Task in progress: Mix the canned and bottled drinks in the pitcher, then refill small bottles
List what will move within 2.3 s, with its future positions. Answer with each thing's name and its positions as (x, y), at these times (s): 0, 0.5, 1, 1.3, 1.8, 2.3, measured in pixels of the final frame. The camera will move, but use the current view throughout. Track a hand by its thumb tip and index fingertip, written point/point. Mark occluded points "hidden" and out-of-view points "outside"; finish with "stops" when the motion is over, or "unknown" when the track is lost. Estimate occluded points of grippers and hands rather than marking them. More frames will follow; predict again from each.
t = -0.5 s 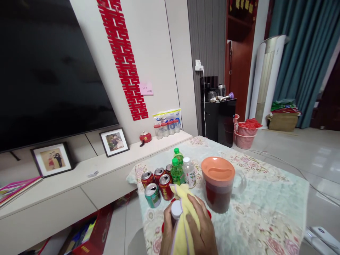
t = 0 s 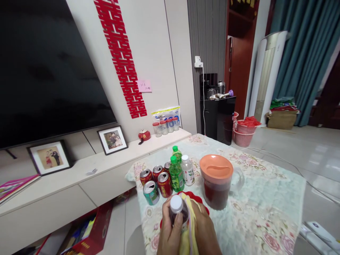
white-capped bottle of dark drink: (179, 215) (179, 215) (182, 214) (182, 216) (183, 215) (179, 229)
yellow towel: (189, 228) (188, 221) (194, 232) (192, 244) (193, 245) (188, 228)
left hand: (178, 210)/(175, 200) (179, 213)/(176, 197) (183, 212)/(179, 196) (186, 212)/(181, 198) (183, 210)/(182, 198) (187, 225)/(178, 206)
right hand: (188, 214)/(182, 200) (191, 204)/(184, 192) (192, 208)/(186, 198) (198, 206)/(194, 197) (196, 203)/(189, 195) (182, 218)/(181, 193)

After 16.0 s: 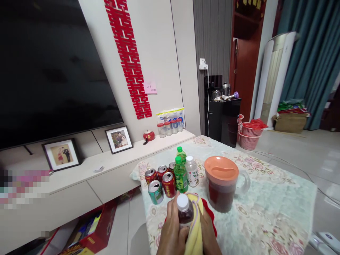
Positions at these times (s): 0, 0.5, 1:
left hand: (183, 228)/(181, 197) (189, 224)/(183, 195) (193, 220)/(183, 200)

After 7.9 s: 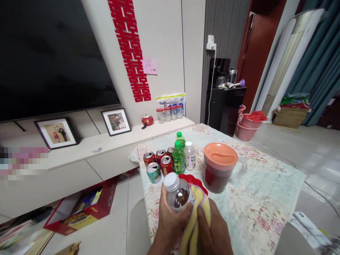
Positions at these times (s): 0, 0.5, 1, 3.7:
white-capped bottle of dark drink: (180, 198) (180, 200) (187, 192) (223, 130)
yellow towel: (195, 221) (204, 228) (216, 223) (223, 189)
left hand: (194, 201)/(179, 183) (181, 193)/(168, 179) (194, 191)/(181, 178) unknown
right hand: (198, 208)/(194, 195) (204, 220)/(201, 210) (221, 207)/(216, 192) (190, 149)/(184, 144)

